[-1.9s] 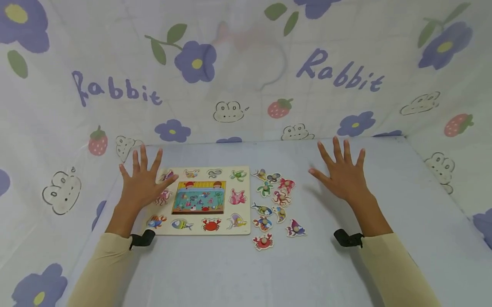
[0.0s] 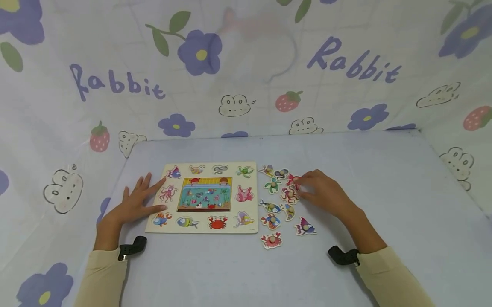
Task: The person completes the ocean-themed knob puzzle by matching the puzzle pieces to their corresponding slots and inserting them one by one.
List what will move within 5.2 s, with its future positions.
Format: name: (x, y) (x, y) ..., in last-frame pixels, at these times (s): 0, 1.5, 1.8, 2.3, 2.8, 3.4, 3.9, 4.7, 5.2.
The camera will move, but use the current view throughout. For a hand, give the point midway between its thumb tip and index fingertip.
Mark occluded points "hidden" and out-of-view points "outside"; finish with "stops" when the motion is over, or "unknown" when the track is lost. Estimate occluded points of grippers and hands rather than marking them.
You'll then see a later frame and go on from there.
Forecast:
red octopus puzzle piece: (291, 194) (293, 195) (291, 194) (276, 191) (251, 190) (223, 191) (197, 196) (176, 197) (168, 197)
right hand: (296, 187) (292, 190) (290, 190) (276, 188) (253, 186) (225, 186) (204, 190) (183, 190) (176, 190)

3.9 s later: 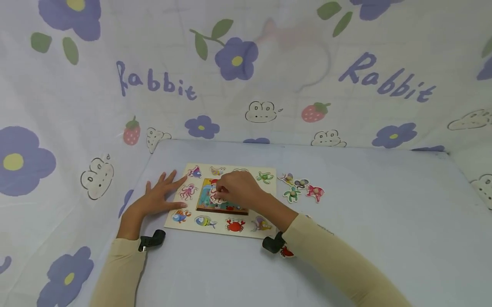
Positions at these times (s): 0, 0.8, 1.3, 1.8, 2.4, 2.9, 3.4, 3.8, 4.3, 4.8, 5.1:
red octopus puzzle piece: (218, 196) (196, 196) (188, 195) stops
right hand: (224, 192) (203, 190) (196, 189) (195, 187) (194, 189) (196, 182) (223, 187) (240, 193) (265, 192) (285, 188) (296, 185)

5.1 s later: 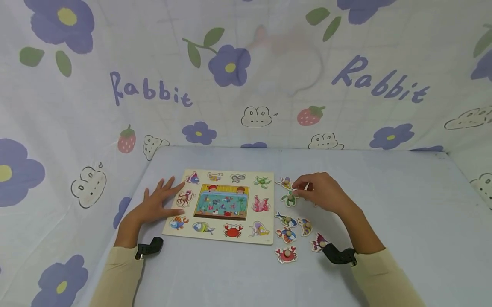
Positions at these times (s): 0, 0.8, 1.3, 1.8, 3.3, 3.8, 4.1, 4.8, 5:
right hand: (293, 188) (310, 190) (311, 192) (315, 194) (318, 194) (316, 193) (318, 192) (315, 191) (311, 193)

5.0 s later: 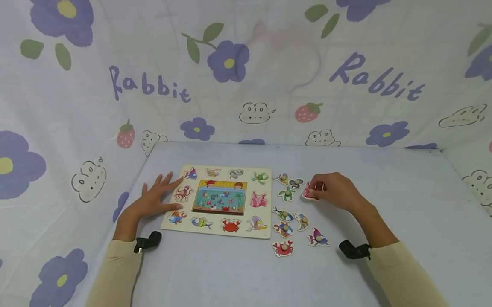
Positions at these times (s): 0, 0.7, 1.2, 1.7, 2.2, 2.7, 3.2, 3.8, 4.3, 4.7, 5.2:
pink starfish puzzle piece: (311, 192) (292, 197) (272, 200) (260, 199) stops
right hand: (308, 189) (290, 195) (273, 197) (262, 197) (258, 196) (258, 197) (258, 197) (268, 192) (295, 205) (310, 224) (314, 233)

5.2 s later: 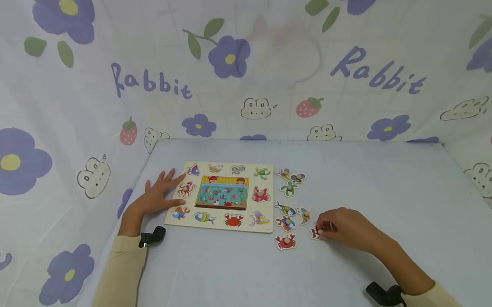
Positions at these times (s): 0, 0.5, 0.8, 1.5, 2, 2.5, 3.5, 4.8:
purple angelfish puzzle piece: (319, 231) (319, 228) (317, 222) (324, 220) (324, 221) (325, 222) (326, 220) (287, 194)
right hand: (316, 227) (318, 224) (317, 220) (320, 217) (321, 218) (321, 216) (322, 213) (286, 192)

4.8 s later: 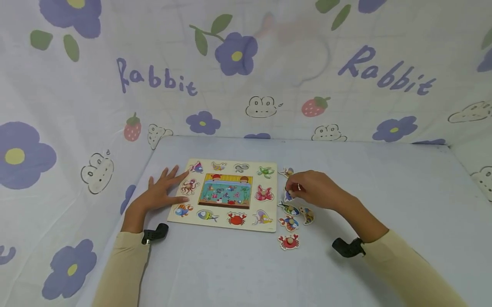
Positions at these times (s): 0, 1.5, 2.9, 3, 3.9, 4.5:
purple angelfish puzzle piece: (291, 194) (253, 181) (219, 171) (216, 172) (198, 170) (196, 170)
right hand: (290, 191) (253, 180) (223, 168) (221, 167) (205, 166) (202, 166)

